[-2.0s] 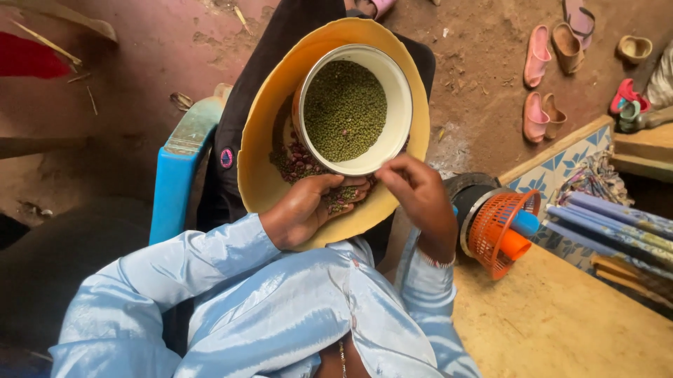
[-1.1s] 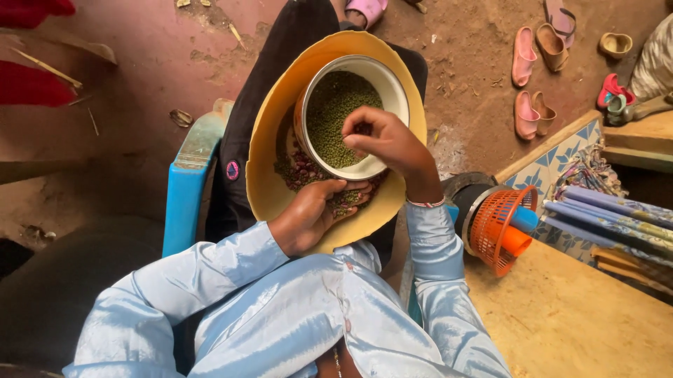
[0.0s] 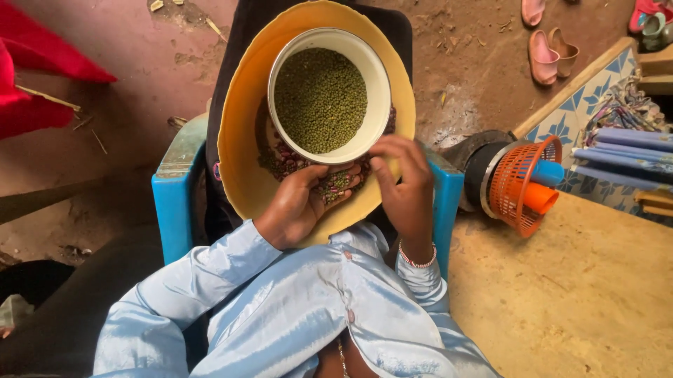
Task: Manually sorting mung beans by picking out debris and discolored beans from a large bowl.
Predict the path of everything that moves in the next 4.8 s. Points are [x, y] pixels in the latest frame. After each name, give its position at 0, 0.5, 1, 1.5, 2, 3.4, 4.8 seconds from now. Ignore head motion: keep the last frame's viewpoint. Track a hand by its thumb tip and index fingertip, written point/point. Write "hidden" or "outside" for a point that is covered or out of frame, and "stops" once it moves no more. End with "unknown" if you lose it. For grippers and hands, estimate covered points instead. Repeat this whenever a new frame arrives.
handful of mostly green mung beans: [334, 187] [330, 192] [331, 189] [328, 190] [331, 192] [331, 179] [322, 182]
left hand: [327, 162]/[341, 167] [328, 165]/[335, 171] [328, 165]/[340, 168] [323, 165]/[331, 165] [325, 160]/[336, 167] [326, 154]/[336, 159] [313, 161]/[324, 162]
right hand: [371, 158]/[369, 147] [328, 191]/[331, 177] [342, 188]/[343, 180] [332, 191]/[332, 178] [338, 191]/[336, 187] [347, 187]/[347, 180] [359, 174]/[356, 158]

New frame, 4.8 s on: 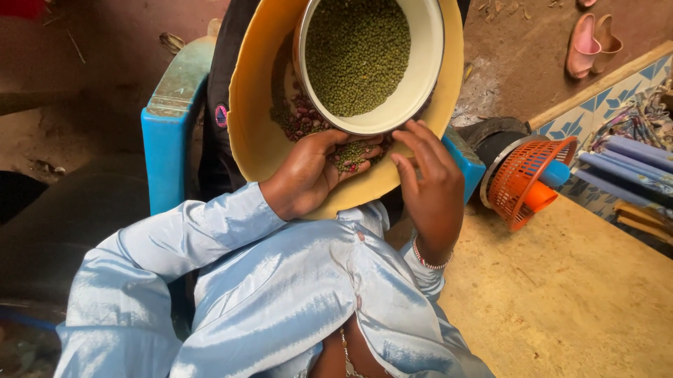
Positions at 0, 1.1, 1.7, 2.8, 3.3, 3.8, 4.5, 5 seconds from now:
left hand: [347, 129]/[356, 132] [347, 128]/[353, 129] [347, 129]/[355, 129] [352, 138]/[359, 147] [353, 132]/[358, 143] [351, 133]/[357, 148] [358, 132]/[363, 144] [359, 130]/[366, 144]
right hand: [396, 155]/[396, 135] [379, 181]/[387, 175] [370, 162]/[375, 158] [339, 168]/[344, 153] [354, 155]/[351, 151] [338, 167]/[347, 161] [352, 159]/[356, 149] [352, 160]/[353, 154]

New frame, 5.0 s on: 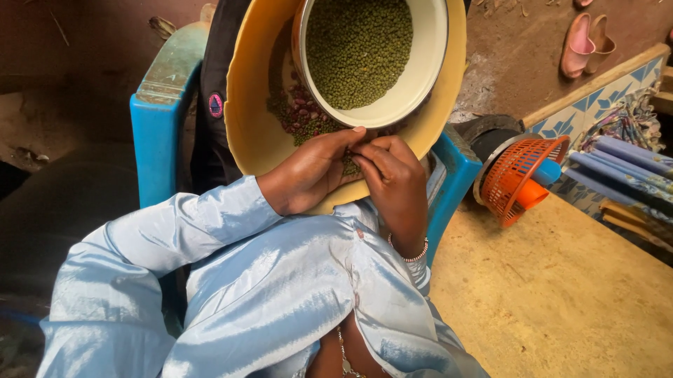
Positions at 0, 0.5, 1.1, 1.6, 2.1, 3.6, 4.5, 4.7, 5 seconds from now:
left hand: [361, 127]/[367, 141] [362, 128]/[371, 145] [362, 130]/[385, 142] [361, 130]/[366, 153] [382, 142]/[406, 167] [417, 71]/[444, 52] [358, 63]/outside [359, 79]/[420, 16] [364, 70]/[430, 24]
right hand: [353, 157]/[354, 150] [348, 164]/[352, 155] [369, 186]/[378, 178] [393, 143]/[392, 129] [399, 165]/[382, 138] [387, 161]/[382, 140] [384, 160]/[378, 133] stops

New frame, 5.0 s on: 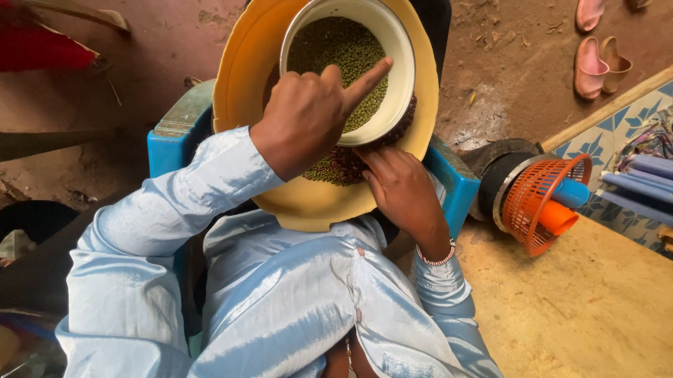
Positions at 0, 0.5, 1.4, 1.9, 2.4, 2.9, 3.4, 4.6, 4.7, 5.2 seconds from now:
left hand: [337, 95]/[384, 51] [347, 99]/[408, 53] [380, 182]/[398, 176] [369, 155]/[432, 131] [373, 123]/[382, 68] [339, 160]/[325, 168] [293, 143]/[284, 123] [321, 147]/[316, 147] [326, 148]/[319, 149] [327, 158]/[328, 160]
right hand: [367, 174]/[358, 150] [370, 174]/[360, 148] [377, 152]/[373, 148] [383, 149]/[377, 159] [375, 158]/[365, 155] [374, 156]/[373, 151] [354, 176]/[358, 147] [344, 168]/[356, 160] [345, 169]/[354, 158] [347, 176]/[349, 162]

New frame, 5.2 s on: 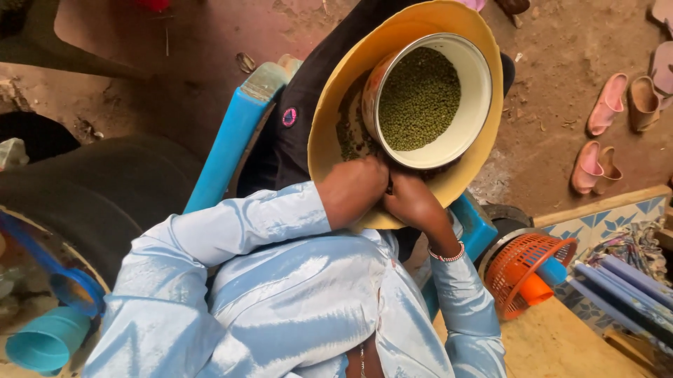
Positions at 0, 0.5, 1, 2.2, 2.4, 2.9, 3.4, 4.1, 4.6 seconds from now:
handful of mixed red and green beans: hidden [406, 183] [406, 187] [389, 182] stops
left hand: [371, 173]/[370, 175] [388, 190]/[402, 183] [388, 166]/[401, 165] [395, 157]/[407, 167] [393, 155]/[400, 165] [395, 155]/[399, 164] [395, 156]/[399, 164] [400, 153]/[400, 165] [391, 151]/[398, 161]
right hand: [381, 195]/[384, 183] [385, 202]/[383, 197] [426, 177]/[401, 179] [417, 186]/[411, 175] [388, 189]/[400, 169] [395, 190]/[403, 186] [389, 183]/[405, 165] [406, 194]/[415, 186] [383, 194]/[397, 177]

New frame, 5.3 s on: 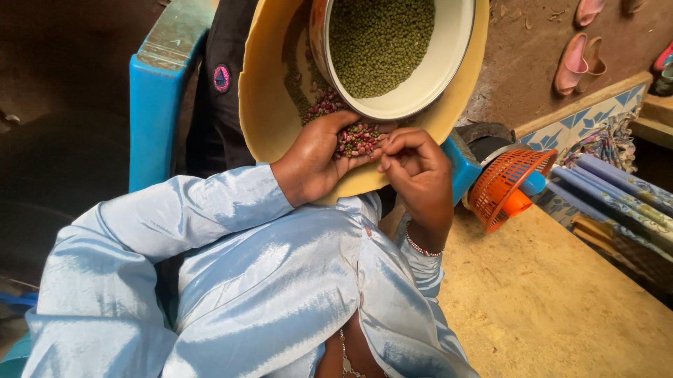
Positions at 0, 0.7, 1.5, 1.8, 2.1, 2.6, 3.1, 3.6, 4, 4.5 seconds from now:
handful of mixed red and green beans: [359, 139] [353, 138] [353, 139] [353, 139] [353, 138] [347, 137] [351, 136] [353, 137] [347, 142] [343, 148]
right hand: [381, 156]/[389, 151] [355, 152]/[370, 131] [368, 165]/[373, 158] [410, 161]/[395, 148] [365, 159]/[376, 140] [343, 154]/[351, 131] [359, 150]/[358, 144] [367, 152]/[371, 141] [354, 142]/[353, 127] [339, 148]/[342, 139]

